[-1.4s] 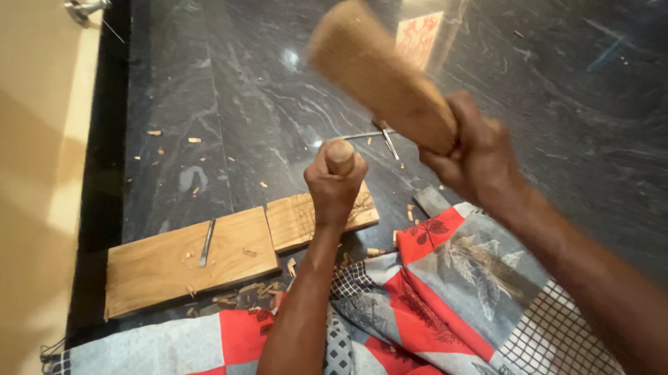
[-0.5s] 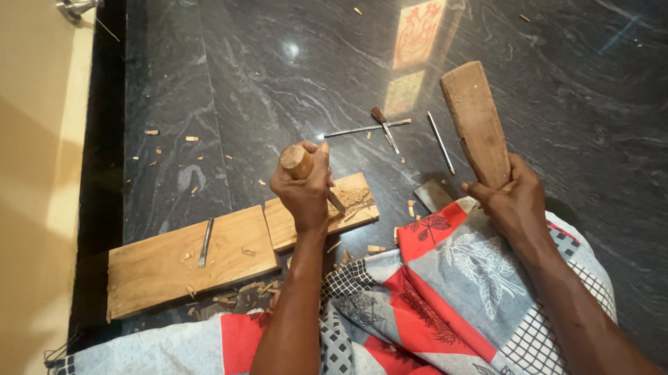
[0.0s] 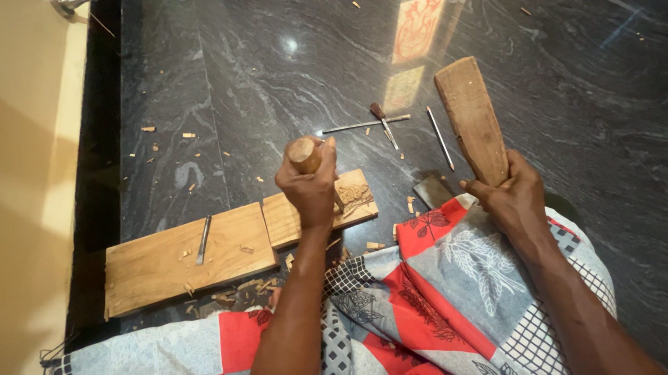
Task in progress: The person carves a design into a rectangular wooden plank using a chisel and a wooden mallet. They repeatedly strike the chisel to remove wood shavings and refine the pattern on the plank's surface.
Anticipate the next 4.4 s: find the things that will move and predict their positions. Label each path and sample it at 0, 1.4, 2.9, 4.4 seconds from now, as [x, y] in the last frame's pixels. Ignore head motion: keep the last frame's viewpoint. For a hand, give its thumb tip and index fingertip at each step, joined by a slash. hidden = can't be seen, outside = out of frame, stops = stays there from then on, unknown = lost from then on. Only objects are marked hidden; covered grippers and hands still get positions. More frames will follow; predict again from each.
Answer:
wooden block mallet: [474, 123] [469, 103] [488, 137] [398, 48]
large chisel with light wooden handle: [322, 179] [322, 161] [282, 150] [313, 160]
left hand: [330, 143]/[323, 145] [337, 124]/[327, 126] [264, 98]/[262, 103] [314, 118]/[313, 119]
right hand: [465, 182]/[485, 159] [454, 170]/[482, 136] [477, 194]/[496, 166] [408, 125]/[433, 59]

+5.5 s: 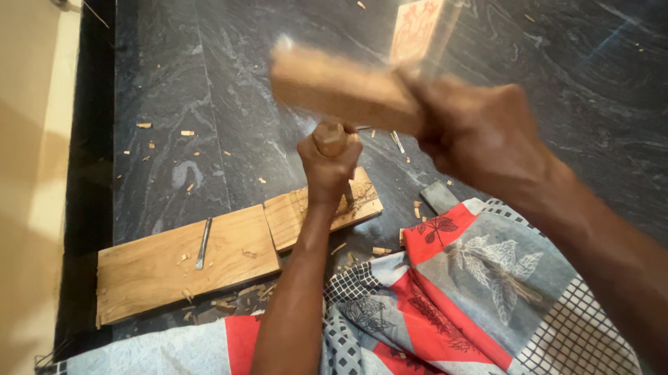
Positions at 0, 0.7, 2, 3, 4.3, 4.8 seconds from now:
wooden block mallet: [355, 94] [450, 137] [428, 176] [424, 187] [609, 188] [521, 181]
large chisel with light wooden handle: [338, 167] [289, 166] [287, 167] [257, 160] [408, 203] [406, 195]
left hand: [355, 137]/[353, 133] [268, 112]/[266, 127] [271, 111]/[270, 117] [251, 116]/[230, 107] [453, 188]/[440, 183] [441, 187]/[437, 172]
right hand: [419, 131]/[395, 68] [453, 200]/[475, 145] [436, 223]/[452, 182] [430, 230]/[444, 194] [565, 227]/[571, 233] [497, 230]/[523, 192]

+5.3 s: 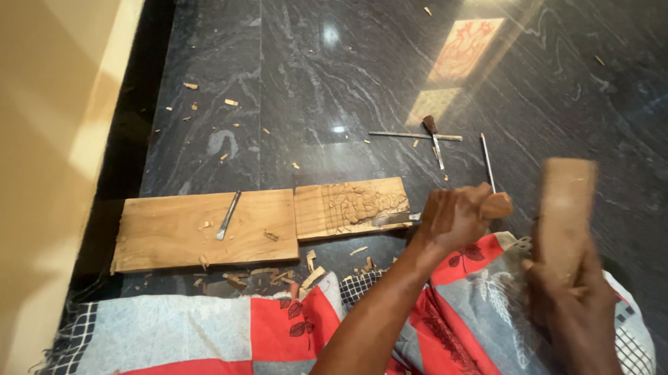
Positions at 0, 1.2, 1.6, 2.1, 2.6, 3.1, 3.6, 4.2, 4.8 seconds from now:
wooden block mallet: [564, 224] [549, 229] [556, 216] [525, 213] [541, 206] [572, 197] [596, 210] [532, 211] [545, 205]
large chisel with light wooden handle: [444, 214] [439, 214] [439, 212] [434, 207] [425, 206] [443, 219] [442, 214] [436, 209] [437, 207]
left hand: [493, 202]/[485, 198] [476, 215]/[475, 204] [477, 204]/[474, 199] [469, 193]/[467, 187] [464, 193]/[458, 186] [485, 213]/[483, 203] [482, 208]/[479, 202] [474, 198]/[471, 190] [475, 198]/[469, 188]
right hand: [534, 268]/[561, 235] [526, 263]/[537, 241] [535, 247]/[544, 232] [510, 249]/[532, 213] [521, 244]/[533, 220] [534, 238]/[568, 204] [549, 254]/[605, 219] [518, 260]/[552, 216] [521, 246]/[539, 222]

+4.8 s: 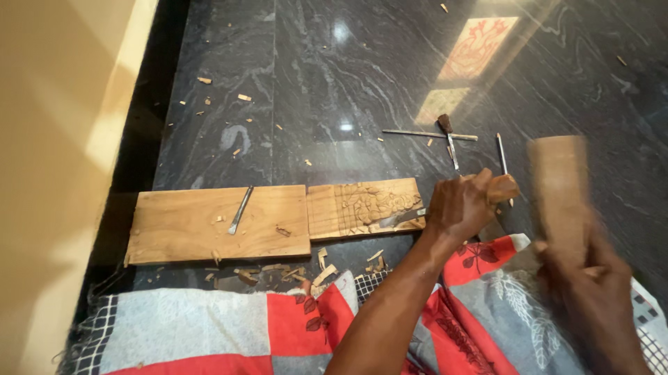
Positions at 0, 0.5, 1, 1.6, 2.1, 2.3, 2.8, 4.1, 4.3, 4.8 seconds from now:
wooden block mallet: [563, 204] [551, 202] [560, 200] [553, 202] [540, 206] [538, 200] [534, 203] [515, 205] [514, 205] [570, 168]
large chisel with light wooden handle: [449, 204] [445, 205] [445, 205] [441, 207] [440, 209] [439, 206] [442, 211] [342, 179] [344, 181] [363, 189]
left hand: [489, 196]/[483, 186] [486, 194]/[480, 187] [480, 188]/[478, 187] [478, 193]/[476, 189] [475, 192]/[476, 192] [473, 188]/[473, 189] [472, 227]/[485, 198] [346, 126]/[344, 136] [347, 127]/[347, 140] [384, 157]/[382, 153]
right hand: [537, 245]/[556, 221] [537, 241]/[554, 209] [542, 239]/[553, 213] [541, 241]/[554, 209] [533, 243]/[546, 209] [527, 238]/[544, 202] [523, 242]/[541, 204] [504, 246]/[532, 207] [506, 246]/[535, 208] [539, 233]/[592, 169]

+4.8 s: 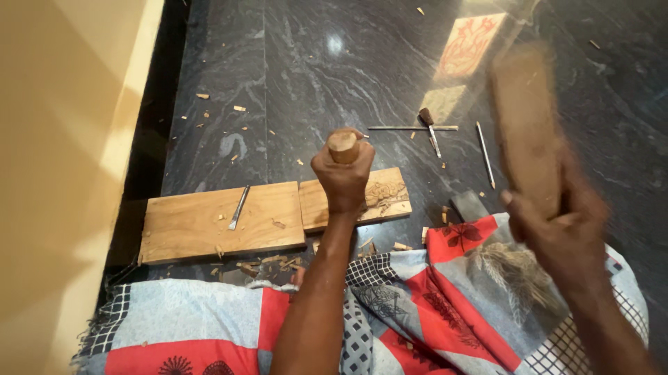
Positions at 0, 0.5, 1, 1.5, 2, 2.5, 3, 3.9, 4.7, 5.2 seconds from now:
wooden block mallet: [527, 133] [444, 107] [426, 187] [485, 139] [584, 145] [575, 137] [501, 162] [572, 139] [522, 196] [519, 193]
large chisel with light wooden handle: [348, 173] [329, 176] [299, 159] [437, 182] [433, 185] [428, 182] [419, 179] [425, 189] [417, 195] [415, 196]
left hand: [365, 142]/[362, 138] [327, 142]/[330, 138] [293, 112]/[285, 113] [483, 172]/[473, 142] [474, 168]/[466, 158] [466, 160]/[462, 155] [456, 152]/[449, 150] [462, 167]/[458, 167] [462, 182]/[452, 180] [461, 177]/[453, 178]
right hand: [505, 196]/[547, 132] [445, 180]/[483, 104] [420, 214]/[428, 193] [482, 164]/[482, 156] [565, 175]/[570, 177] [556, 179]/[565, 173] [506, 197]/[522, 164] [540, 182]/[567, 164] [504, 232]/[523, 202] [507, 232]/[529, 204]

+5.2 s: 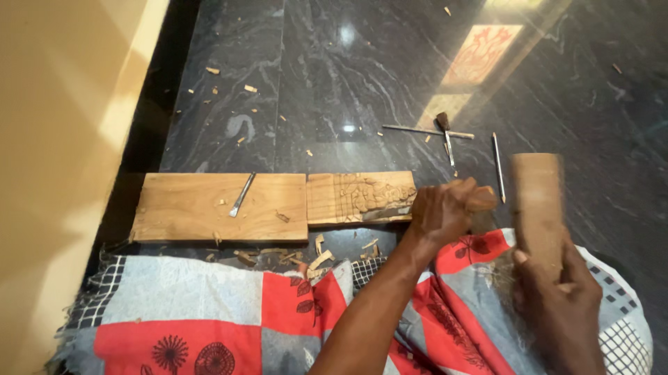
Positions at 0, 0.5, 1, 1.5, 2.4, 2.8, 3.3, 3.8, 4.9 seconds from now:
wooden block mallet: [540, 217] [542, 206] [532, 210] [511, 212] [420, 162] [481, 195] [462, 192] stops
large chisel with light wooden handle: [430, 206] [429, 195] [352, 161] [339, 176] [371, 182] [395, 180] [291, 160] [319, 210] [304, 221]
small carved wooden plank: [362, 198] [362, 198] [362, 198] [362, 198] [362, 198] [368, 200] [386, 202] [379, 194] [371, 198]
left hand: [480, 193]/[472, 193] [470, 185]/[462, 179] [371, 128]/[365, 119] [346, 135]/[345, 136] [403, 160]/[385, 173] [416, 153]/[408, 149] [281, 116]/[276, 109] [363, 192]/[355, 166] [346, 209]/[344, 166]
right hand: [524, 254]/[548, 229] [509, 255]/[547, 213] [511, 253]/[537, 218] [499, 258]/[528, 217] [460, 213]/[493, 142] [469, 231]/[481, 201] [459, 215]/[475, 204] [432, 231]/[441, 201] [453, 224]/[481, 199]

